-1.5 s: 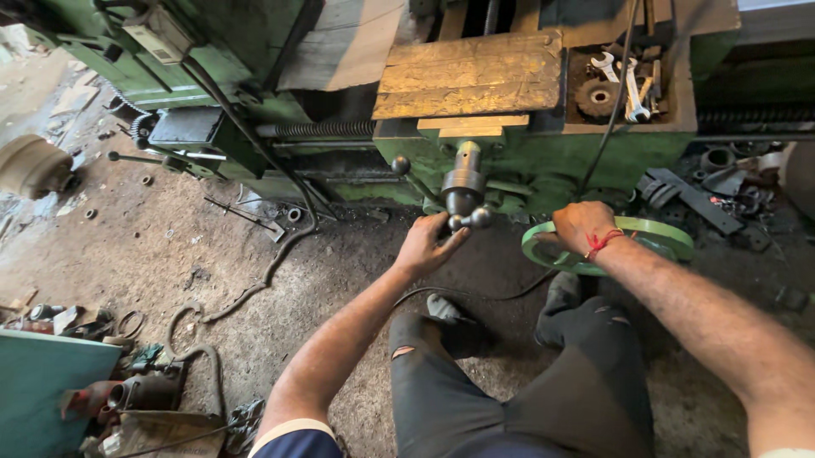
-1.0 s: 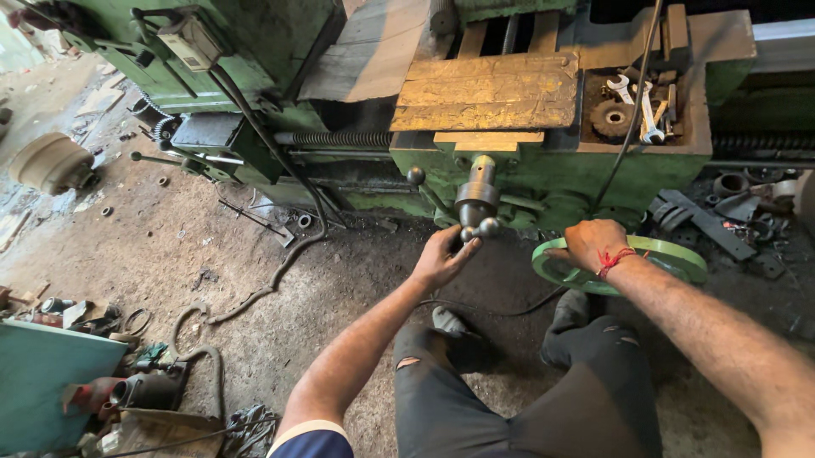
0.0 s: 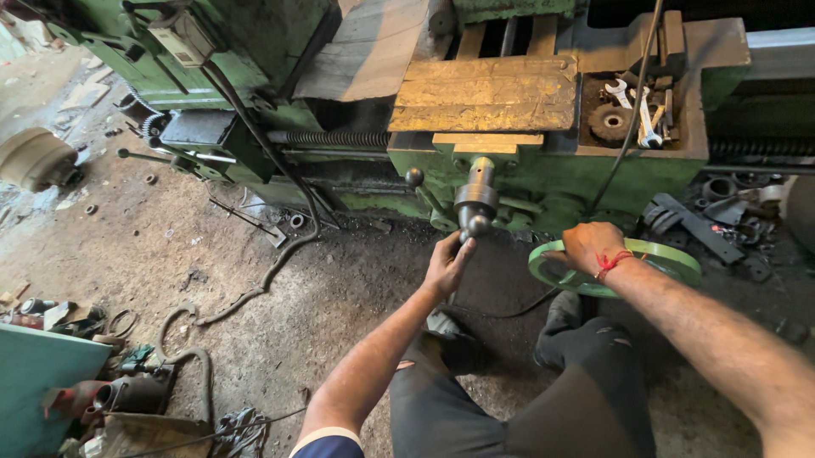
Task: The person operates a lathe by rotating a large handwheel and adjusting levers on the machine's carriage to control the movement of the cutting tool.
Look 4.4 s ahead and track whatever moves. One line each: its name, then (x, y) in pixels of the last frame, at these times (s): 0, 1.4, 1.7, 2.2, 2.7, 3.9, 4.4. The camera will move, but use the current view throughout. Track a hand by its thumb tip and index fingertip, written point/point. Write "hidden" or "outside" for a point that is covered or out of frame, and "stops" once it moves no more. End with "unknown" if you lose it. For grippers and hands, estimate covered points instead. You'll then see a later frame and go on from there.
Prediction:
left hand: (473, 241)/(474, 242) (463, 238)/(481, 244) (462, 240)/(479, 244) (461, 234)/(474, 232) (470, 232)/(467, 240) (448, 230)/(465, 237) (449, 231)/(468, 236)

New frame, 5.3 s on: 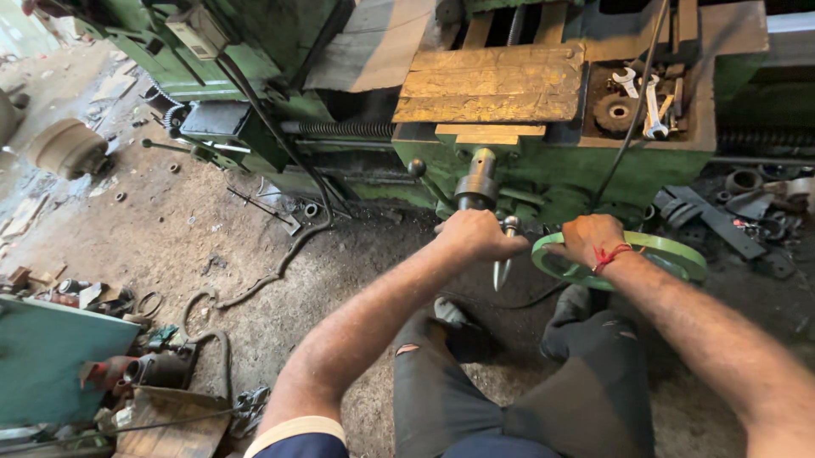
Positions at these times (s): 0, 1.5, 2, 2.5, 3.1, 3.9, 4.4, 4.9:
left hand: (526, 245)/(483, 237) (470, 224)/(468, 233) (451, 219)/(467, 229) (437, 217)/(469, 227) (424, 219)/(467, 227) (448, 237)/(453, 226) (474, 250)/(451, 230) (477, 248)/(451, 234)

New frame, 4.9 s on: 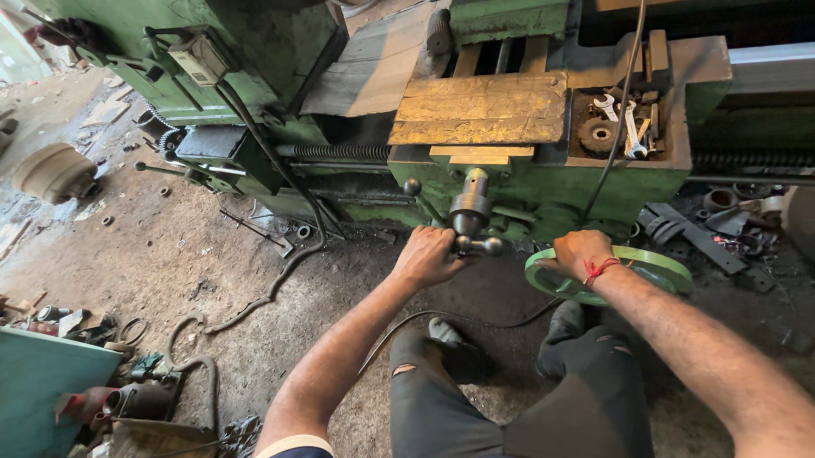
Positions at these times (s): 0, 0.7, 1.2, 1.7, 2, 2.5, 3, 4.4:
left hand: (471, 262)/(446, 247) (461, 260)/(453, 251) (469, 254)/(462, 251) (476, 251)/(472, 253) (477, 250)/(473, 255) (481, 250)/(474, 260) (484, 245)/(481, 254) (479, 231)/(481, 254)

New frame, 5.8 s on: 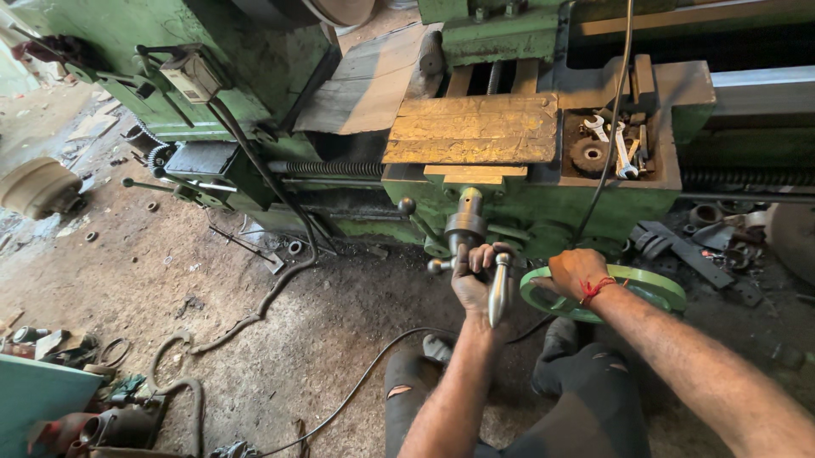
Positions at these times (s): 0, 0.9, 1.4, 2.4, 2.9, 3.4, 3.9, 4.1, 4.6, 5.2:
steel ball crank handle: (465, 263) (471, 264) (461, 267) (448, 265) stops
left hand: (459, 246)/(468, 266) (519, 277)/(493, 287) (497, 283)/(465, 283) (442, 266)/(445, 266) (430, 265)/(439, 263) (424, 266)/(446, 266) (420, 270)/(453, 265) (418, 270)/(453, 265) (415, 271)/(459, 264) (411, 270)/(453, 263)

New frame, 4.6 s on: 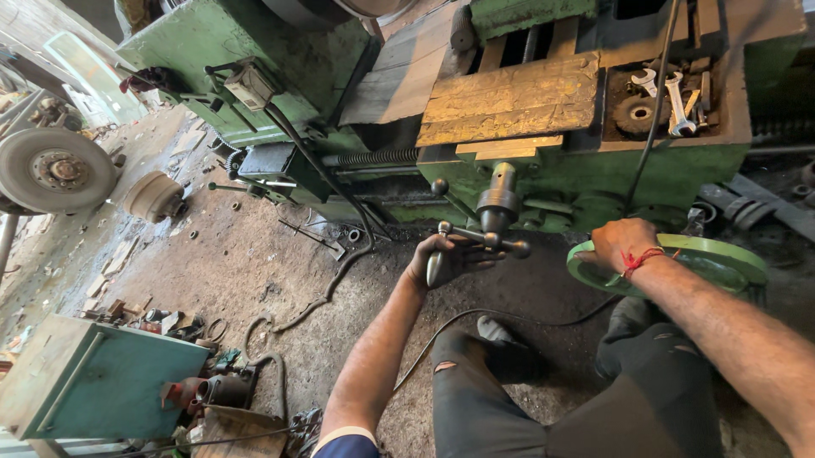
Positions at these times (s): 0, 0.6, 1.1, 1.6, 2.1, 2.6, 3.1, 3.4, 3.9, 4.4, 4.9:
left hand: (446, 245)/(491, 237) (445, 246)/(487, 237) (455, 258)/(474, 228) (489, 257)/(476, 246) (500, 257)/(483, 248) (502, 257)/(485, 250) (504, 254)/(495, 249) (505, 254)/(496, 249) (504, 252)/(500, 250) (501, 250)/(497, 257) (497, 248)/(502, 255)

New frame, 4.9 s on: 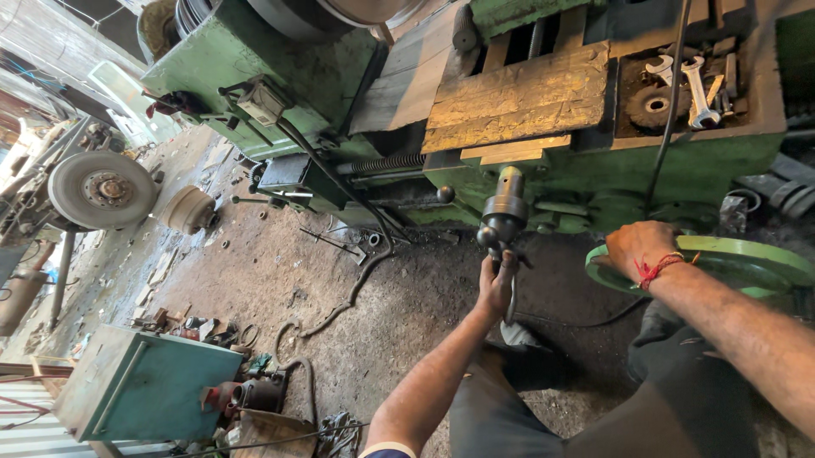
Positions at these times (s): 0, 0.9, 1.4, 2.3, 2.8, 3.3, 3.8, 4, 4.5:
left hand: (508, 254)/(514, 262) (502, 251)/(515, 246) (498, 250)/(524, 241) (488, 247)/(526, 247) (484, 248)/(522, 245) (484, 249)/(520, 239) (484, 251)/(517, 237) (492, 243)/(538, 234) (544, 242)/(536, 251)

